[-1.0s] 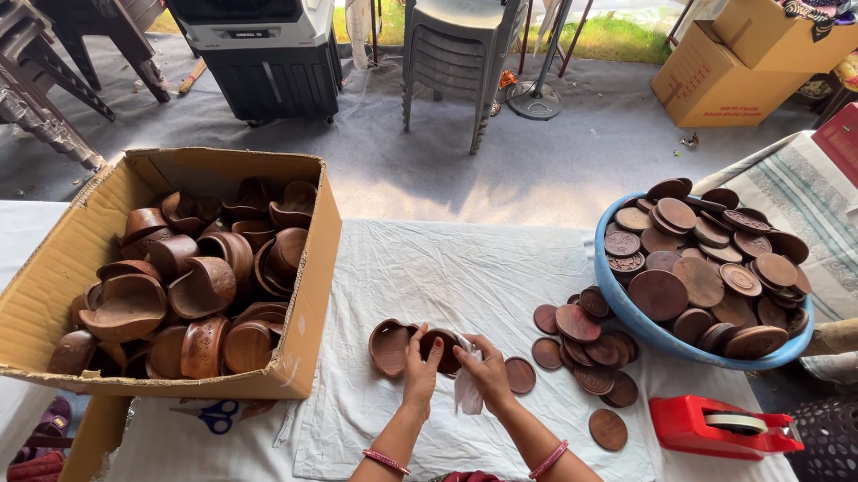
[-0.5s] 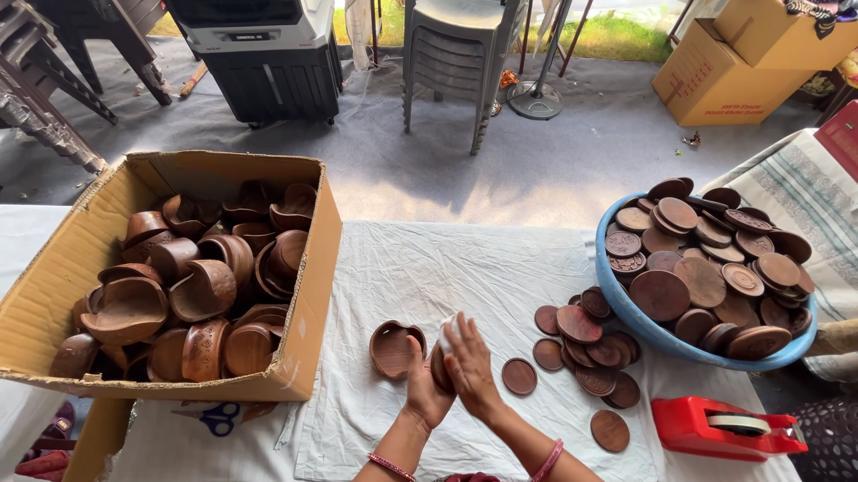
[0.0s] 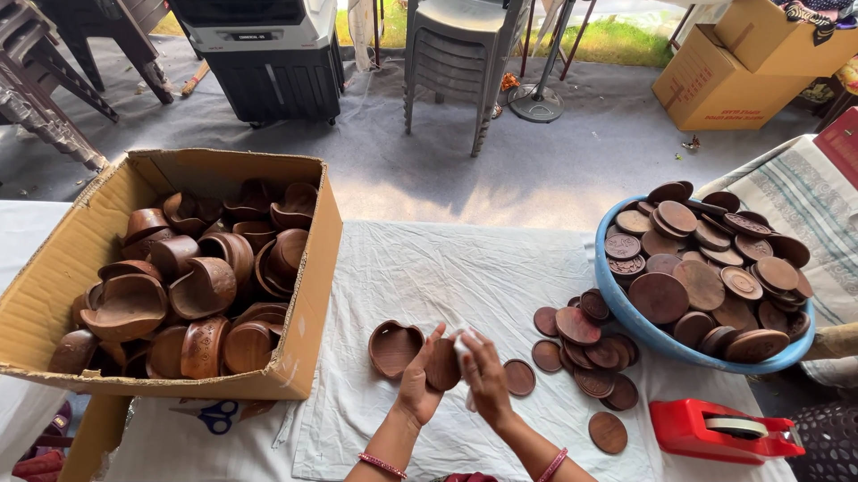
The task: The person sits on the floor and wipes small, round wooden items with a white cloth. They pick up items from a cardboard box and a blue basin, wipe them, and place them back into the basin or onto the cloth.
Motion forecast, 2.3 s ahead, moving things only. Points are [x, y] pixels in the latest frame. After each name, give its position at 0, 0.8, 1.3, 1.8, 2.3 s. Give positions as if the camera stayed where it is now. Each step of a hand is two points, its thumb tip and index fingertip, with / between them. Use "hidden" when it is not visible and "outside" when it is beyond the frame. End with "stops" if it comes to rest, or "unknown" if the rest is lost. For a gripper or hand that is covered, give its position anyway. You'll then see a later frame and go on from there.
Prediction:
small white wiping cloth: [465, 353] [456, 363] [457, 353] [442, 335] [430, 349]
small stack of round wooden coasters: [442, 364] [439, 388] [445, 406] [441, 418] [441, 418]
left hand: [430, 340]/[448, 327] [426, 358]/[448, 363] [468, 421]/[451, 383] [407, 340]/[451, 331] [405, 339]/[453, 335]
right hand: [466, 354]/[462, 337] [435, 360]/[434, 347] [457, 377]/[458, 351] [437, 356]/[438, 326] [434, 359]/[433, 325]

